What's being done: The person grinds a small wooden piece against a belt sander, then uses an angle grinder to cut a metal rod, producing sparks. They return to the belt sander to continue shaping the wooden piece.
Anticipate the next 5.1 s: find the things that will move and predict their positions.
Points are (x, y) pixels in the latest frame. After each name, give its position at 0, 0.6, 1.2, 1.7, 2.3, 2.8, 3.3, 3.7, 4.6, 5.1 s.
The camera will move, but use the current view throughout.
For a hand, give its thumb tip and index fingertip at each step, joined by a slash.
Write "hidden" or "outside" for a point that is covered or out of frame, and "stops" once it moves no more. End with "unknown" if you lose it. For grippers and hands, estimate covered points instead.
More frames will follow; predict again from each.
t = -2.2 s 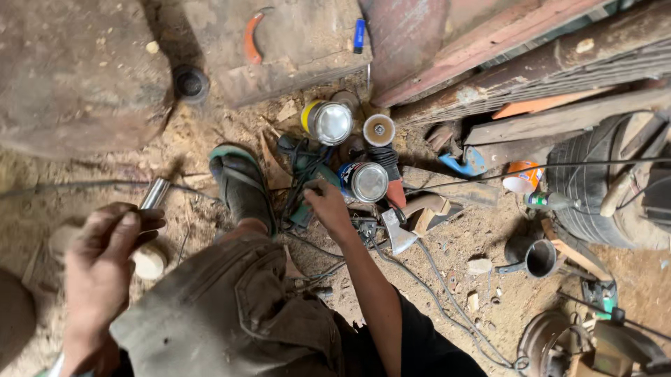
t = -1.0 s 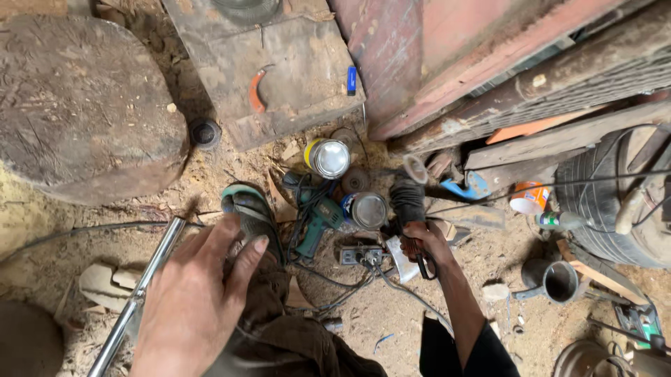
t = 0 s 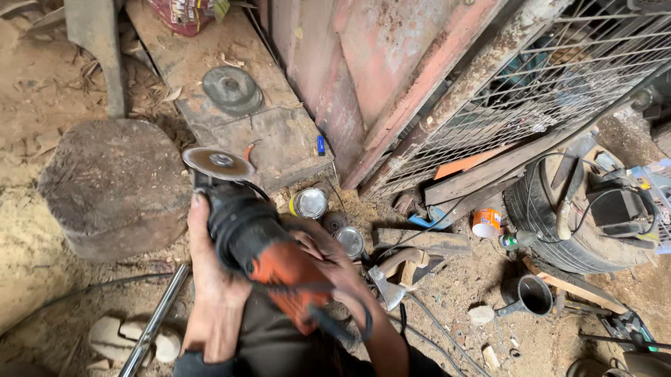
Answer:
orange and black angle grinder: (250, 236) (249, 217) (267, 232) (276, 241) (242, 228) (242, 213) (256, 216) (235, 218) (227, 210) (222, 200)
left hand: (195, 196)/(239, 190) (194, 188)/(229, 183) (225, 183)/(249, 181) (248, 194)/(241, 184) (190, 198)/(211, 189) (204, 198)/(181, 184) (242, 203)/(212, 194) (198, 207)/(173, 187) (199, 203)/(156, 198) (179, 198)/(153, 197)
right hand: (301, 248)/(293, 230) (267, 237)/(272, 212) (299, 210)/(290, 186) (329, 236)/(330, 220) (480, 222)/(478, 215) (478, 209)/(480, 203) (300, 235)/(299, 236) (326, 246)/(314, 239) (395, 225)/(393, 228) (233, 253)/(235, 228)

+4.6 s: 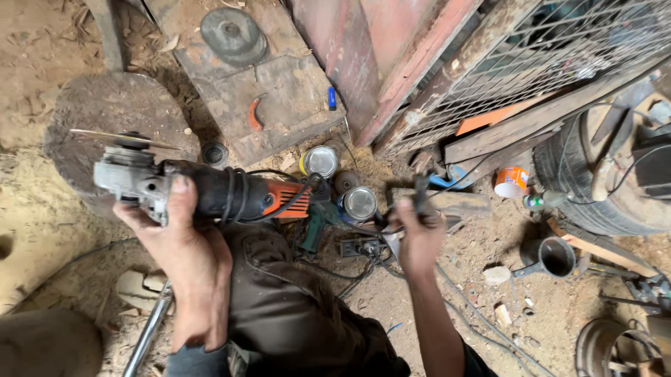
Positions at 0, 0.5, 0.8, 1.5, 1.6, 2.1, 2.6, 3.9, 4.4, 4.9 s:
orange and black angle grinder: (210, 192) (206, 179) (207, 166) (200, 178) (187, 188) (190, 203) (196, 206) (231, 193) (310, 151) (284, 155)
long shiny metal rod: (150, 328) (150, 328) (150, 328) (150, 328) (150, 328) (150, 328) (150, 328) (150, 328) outside (102, 358)
left hand: (181, 181)/(134, 174) (158, 174)/(132, 172) (154, 173)/(179, 159) (164, 182)/(115, 173) (176, 192)/(108, 186) (140, 207)/(149, 195) (157, 194)/(132, 189) (209, 195)/(186, 145) (178, 279)/(161, 266) (150, 230)/(123, 222)
right hand: (404, 203)/(402, 207) (224, 235)/(226, 207) (216, 225)/(200, 196) (397, 208)/(402, 202) (433, 212)/(430, 209) (466, 260)/(474, 266) (364, 240)/(373, 245) (269, 215)/(238, 209) (310, 166)/(300, 149) (279, 169)/(273, 163)

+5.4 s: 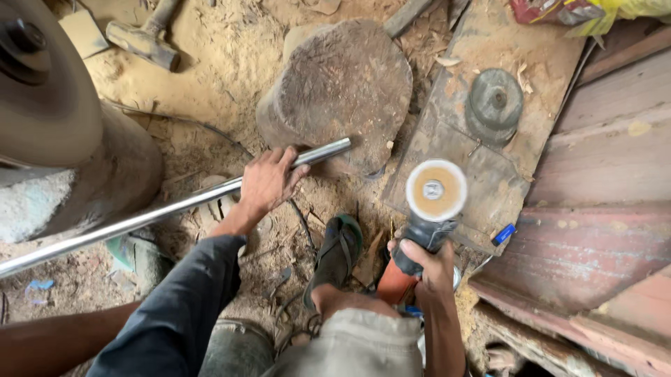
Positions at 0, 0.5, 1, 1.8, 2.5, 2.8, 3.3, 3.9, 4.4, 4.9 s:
orange and black angle grinder: (421, 236) (407, 192) (402, 196) (396, 203) (385, 203) (379, 197) (372, 195) (372, 194) (381, 191) (369, 197)
long shiny metal rod: (176, 207) (182, 206) (182, 206) (191, 199) (190, 203) (185, 203) (180, 205) (178, 205) (181, 208) (173, 213)
left hand: (307, 174)/(291, 159) (343, 252)/(334, 219) (359, 255)/(360, 234) (332, 159)/(311, 172) (327, 163)/(311, 174) (325, 162)/(308, 173) (325, 163)/(309, 170) (326, 163)/(312, 167) (310, 169)/(306, 166) (312, 170)/(303, 169)
right hand: (406, 251)/(408, 232) (396, 190)/(395, 184) (391, 195)/(395, 187) (379, 217)/(387, 203) (369, 216)/(380, 194) (363, 211)/(373, 189) (356, 209)/(365, 184) (356, 208)/(366, 184) (366, 207)/(375, 188) (355, 211)/(364, 187)

